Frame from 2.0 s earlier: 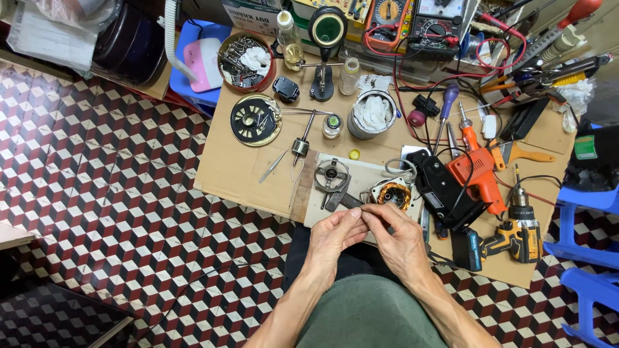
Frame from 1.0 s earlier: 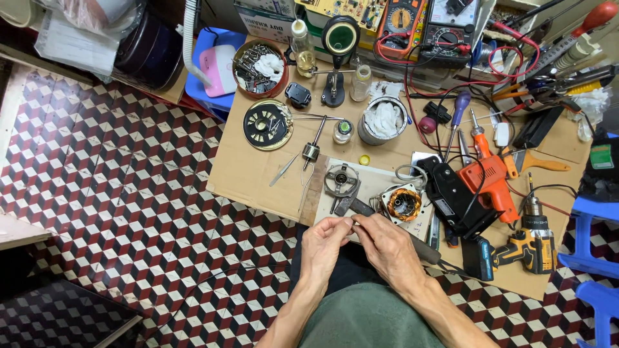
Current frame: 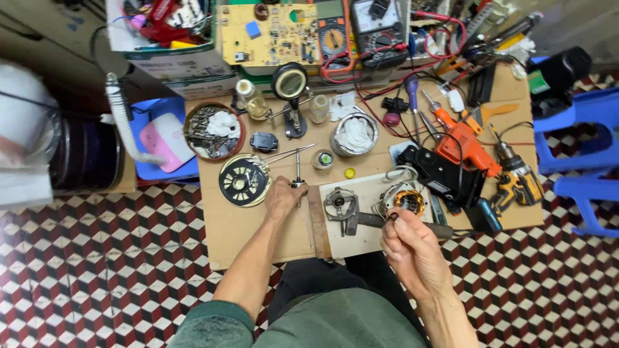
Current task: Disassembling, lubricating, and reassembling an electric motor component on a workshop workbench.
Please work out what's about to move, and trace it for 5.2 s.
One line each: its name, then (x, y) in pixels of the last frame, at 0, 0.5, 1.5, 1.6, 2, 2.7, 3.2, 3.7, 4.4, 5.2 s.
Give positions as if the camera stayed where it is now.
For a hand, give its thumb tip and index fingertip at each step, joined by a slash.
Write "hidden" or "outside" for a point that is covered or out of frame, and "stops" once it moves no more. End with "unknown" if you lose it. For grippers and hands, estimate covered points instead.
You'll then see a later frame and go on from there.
motor rotor with steel shaft: (298, 185) (293, 187) (279, 208) (278, 206) (277, 202) (290, 203) (300, 204) (312, 209) (302, 203) (312, 205)
small metal washer: (393, 217) (381, 218) (323, 208) (324, 207) (321, 205) (329, 207) (337, 209) (340, 210) (341, 206) (333, 210)
left hand: (307, 188)/(289, 185) (298, 190)/(285, 197) (276, 218)/(273, 199) (275, 217)/(272, 197) (275, 213)/(272, 192) (285, 220)/(282, 189) (294, 224)/(291, 189) (308, 236)/(302, 194) (297, 216)/(297, 189) (306, 222)/(303, 191)
right hand: (399, 223)/(389, 214) (390, 223)/(381, 219) (328, 219)/(325, 203) (327, 220)/(325, 202) (323, 219)/(323, 201) (335, 215)/(331, 202) (342, 220)/(339, 204) (348, 217)/(341, 205) (346, 220)/(347, 201) (337, 223)/(334, 206)

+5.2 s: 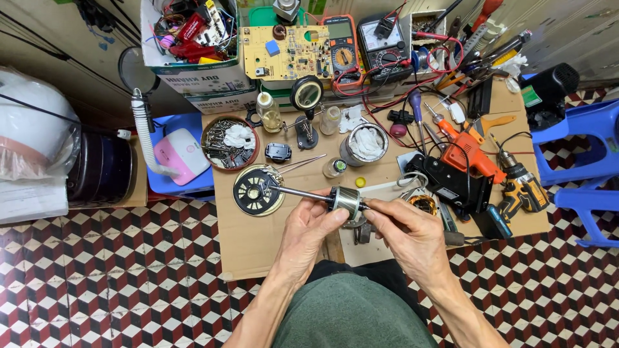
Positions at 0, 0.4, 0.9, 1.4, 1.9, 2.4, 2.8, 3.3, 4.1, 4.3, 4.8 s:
motor rotor with steel shaft: (345, 201) (342, 208) (333, 231) (312, 197) stops
small metal washer: (366, 206) (367, 212) (354, 236) (352, 229) (350, 235) (356, 236) (350, 226) (302, 191) (318, 169) (321, 162) (320, 164)
left hand: (342, 215)/(335, 190) (338, 216)/(337, 203) (332, 233)/(335, 231) (317, 198)/(309, 200) (306, 198)/(295, 192) (289, 188)/(286, 183) (282, 191)/(282, 192) (291, 198)/(294, 195) (309, 177)/(306, 167) (308, 173)/(303, 160) (306, 172)/(306, 156)
right hand: (370, 218)/(366, 202) (372, 220)/(367, 209) (361, 238)/(356, 233) (354, 232)/(350, 230) (354, 238)/(350, 232) (360, 238)/(356, 236) (354, 228)/(349, 226) (308, 195)/(307, 190) (327, 174)/(321, 166) stops

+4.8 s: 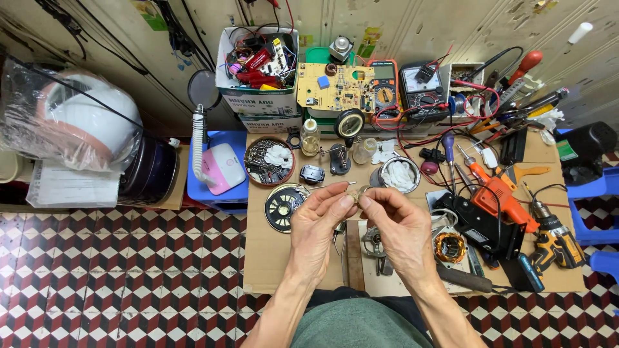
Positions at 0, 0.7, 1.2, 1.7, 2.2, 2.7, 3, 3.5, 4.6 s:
small metal washer: (359, 196) (366, 201) (368, 202) (369, 207) (371, 205) (372, 204) (371, 206) (375, 202) (369, 198)
left hand: (346, 202)/(346, 187) (355, 207)/(354, 188) (359, 209)/(362, 189) (358, 209)/(363, 187) (361, 206)/(361, 182) (365, 209)/(361, 183) (360, 207)/(364, 180) (365, 203)/(362, 174) (361, 202)/(357, 175)
right hand: (365, 203)/(361, 199) (372, 205)/(368, 203) (374, 207)/(374, 205) (377, 210)/(377, 207) (380, 207)/(376, 208) (377, 211)/(374, 211) (378, 210)/(379, 210) (381, 206)/(378, 206) (376, 202)/(372, 205)

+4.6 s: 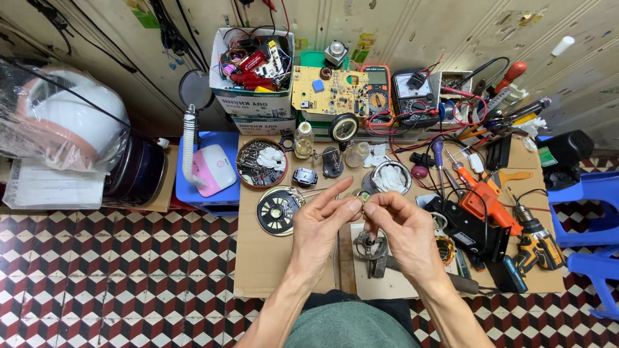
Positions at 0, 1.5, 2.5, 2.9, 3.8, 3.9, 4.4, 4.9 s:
motor rotor with steel shaft: hidden hidden (326, 228) (326, 228) (328, 224) (329, 226) (359, 216) (370, 214)
small metal washer: (364, 203) (358, 199) (350, 201) (382, 231) (397, 248) (395, 246) (375, 231) (379, 231)
left hand: (356, 207)/(351, 180) (348, 202)/(343, 177) (323, 199)/(320, 185) (289, 211)/(287, 205) (331, 229)/(317, 228) (329, 230)/(319, 230) (332, 222)/(333, 219) (346, 223)/(342, 211)
right hand: (371, 207)/(366, 209) (366, 202)/(362, 203) (359, 202)/(357, 205) (388, 230)/(387, 232) (406, 251)/(399, 252) (404, 249)/(398, 250) (383, 238)/(383, 233) (381, 240)/(383, 234)

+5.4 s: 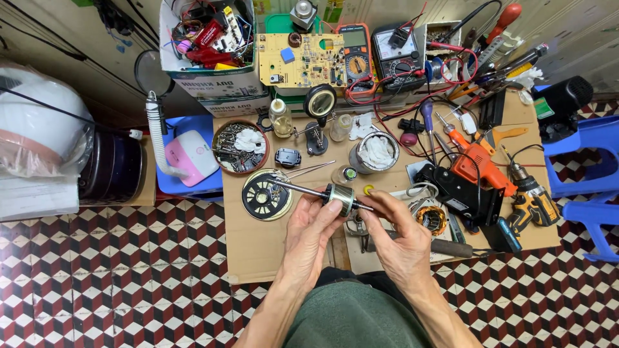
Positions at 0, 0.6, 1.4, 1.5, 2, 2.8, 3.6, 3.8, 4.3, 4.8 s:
motor rotor with steel shaft: (339, 199) (337, 203) (344, 204) (343, 204) (349, 207) (302, 206) (283, 199) (300, 193) (337, 187) (325, 195)
clear oil bottle with green and black cap: (344, 175) (344, 175) (344, 175) (344, 175) (344, 175) (344, 175) (347, 175) (384, 169) (455, 165) (449, 170)
left hand: (334, 205)/(330, 190) (333, 206)/(332, 196) (341, 208)/(335, 196) (340, 206)/(336, 197) (341, 210)/(337, 194) (302, 212)/(303, 209) (276, 217)/(278, 216) (291, 203)/(292, 200) (325, 186)/(319, 183) (318, 189)/(312, 186)
right hand: (363, 216)/(370, 191) (362, 221)/(366, 204) (368, 220)/(369, 205) (369, 220)/(370, 202) (372, 218)/(373, 208) (379, 196)/(369, 201) (356, 163)/(340, 171) (393, 166)/(381, 163) (442, 174)/(448, 153) (434, 177)/(444, 156)

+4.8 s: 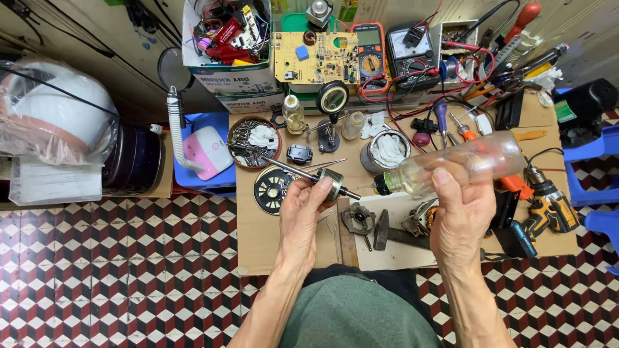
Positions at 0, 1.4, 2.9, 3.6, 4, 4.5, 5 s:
motor rotor with steel shaft: (329, 184) (323, 184) (325, 186) (311, 184) (287, 186) (276, 212) (292, 220)
clear oil bottle with green and black cap: (455, 166) (460, 175) (455, 177) (440, 161) (396, 154) (358, 158) (357, 151)
left hand: (325, 183)/(319, 181) (319, 184)/(315, 182) (319, 184)/(316, 185) (306, 183)/(306, 184) (281, 184)/(283, 185) (270, 210)/(272, 214) (287, 219)/(284, 220)
right hand: (441, 175)/(452, 155) (446, 183)/(455, 162) (447, 185)/(457, 166) (455, 152)/(439, 155) (400, 138)/(395, 154) (365, 148)/(351, 157) (370, 156)/(347, 160)

